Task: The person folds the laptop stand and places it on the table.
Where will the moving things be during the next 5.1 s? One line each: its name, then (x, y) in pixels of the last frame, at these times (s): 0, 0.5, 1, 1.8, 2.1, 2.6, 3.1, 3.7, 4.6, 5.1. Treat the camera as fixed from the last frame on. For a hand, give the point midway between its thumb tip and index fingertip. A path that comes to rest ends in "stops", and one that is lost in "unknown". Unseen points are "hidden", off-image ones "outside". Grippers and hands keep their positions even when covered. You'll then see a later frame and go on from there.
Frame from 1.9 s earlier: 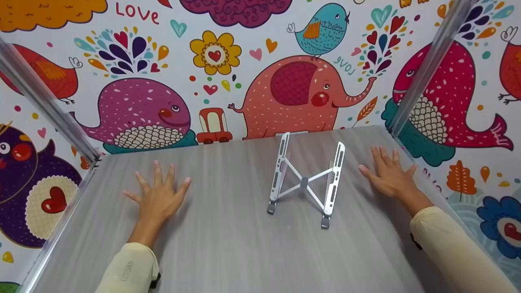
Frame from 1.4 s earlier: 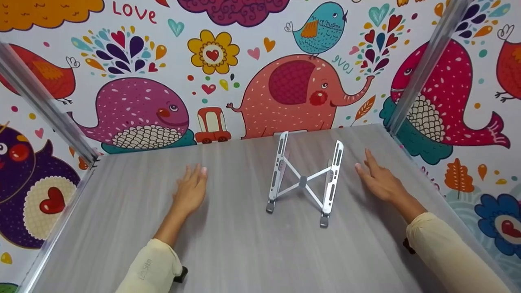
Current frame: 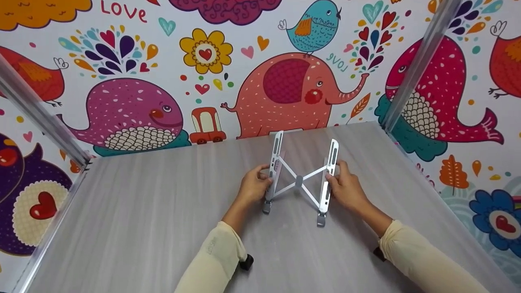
silver folding laptop stand: (299, 181) (292, 181) (271, 181) (265, 180) (265, 180) (266, 179) (266, 179) (267, 177) (268, 172) (267, 170)
left hand: (271, 176) (264, 177) (243, 184) (238, 185) (238, 185) (239, 185) (241, 184) (244, 183) (251, 180) (255, 179)
right hand: (328, 173) (319, 174) (294, 169) (288, 173) (289, 174) (289, 174) (287, 175) (286, 175) (281, 175) (274, 174)

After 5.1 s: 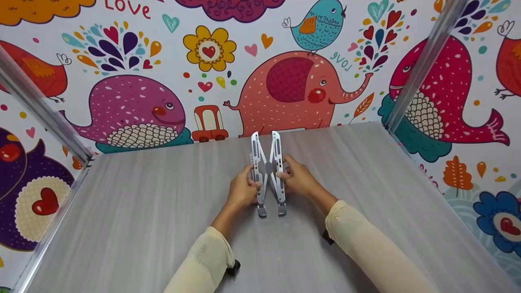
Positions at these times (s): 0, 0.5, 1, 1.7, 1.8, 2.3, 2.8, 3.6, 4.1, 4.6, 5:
left hand: (257, 178) (261, 177) (262, 178) (262, 177) (262, 178) (268, 198) (262, 194) (268, 196) (265, 198) (265, 201) (262, 202)
right hand: (276, 173) (272, 172) (269, 172) (269, 172) (268, 170) (263, 142) (256, 139) (257, 140) (263, 141) (272, 141) (280, 143)

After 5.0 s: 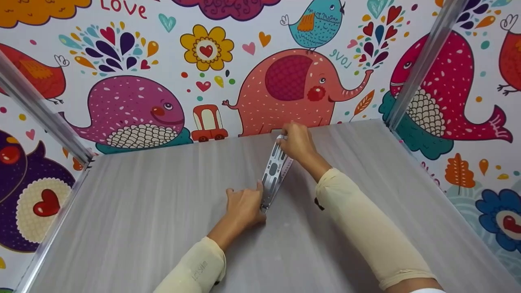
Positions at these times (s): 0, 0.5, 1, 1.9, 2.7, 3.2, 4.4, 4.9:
left hand: (262, 201) (258, 200) (256, 197) (252, 198) (252, 200) (244, 200) (239, 182) (247, 180)
right hand: (279, 142) (285, 147) (289, 150) (297, 149) (295, 170) (296, 173) (300, 196) (300, 190)

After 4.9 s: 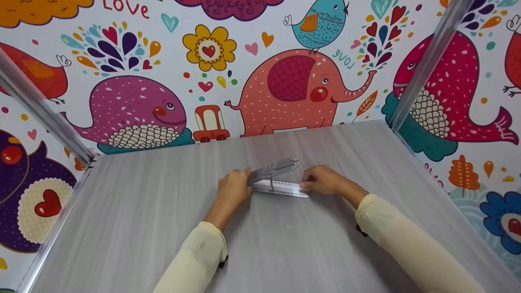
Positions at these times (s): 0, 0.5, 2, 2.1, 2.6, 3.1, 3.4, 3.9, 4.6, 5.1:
silver folding laptop stand: (272, 177) (271, 178) (278, 188) (277, 188) (272, 189) stops
left hand: (249, 181) (264, 177) (271, 173) (272, 173) (270, 174) (268, 174) (268, 174) (263, 171) (262, 189) (261, 187)
right hand: (302, 191) (301, 195) (289, 220) (284, 221) (276, 224) (273, 224) (273, 223) (275, 204) (277, 186) (273, 181)

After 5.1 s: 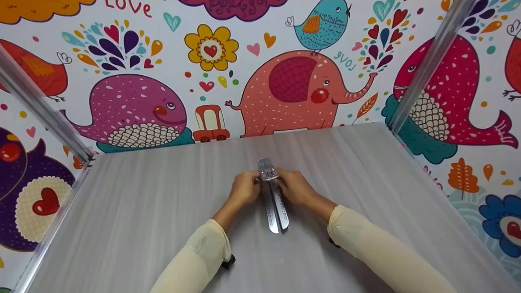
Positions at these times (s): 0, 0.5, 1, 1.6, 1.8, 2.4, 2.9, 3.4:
silver folding laptop stand: (272, 194) (273, 193) (273, 192) (273, 194) (272, 194) (272, 196) (272, 195) (271, 182)
left hand: (261, 187) (261, 186) (264, 183) (265, 184) (265, 190) (270, 206) (279, 224) (277, 208)
right hand: (273, 182) (273, 182) (274, 181) (271, 183) (273, 188) (273, 208) (277, 223) (275, 209)

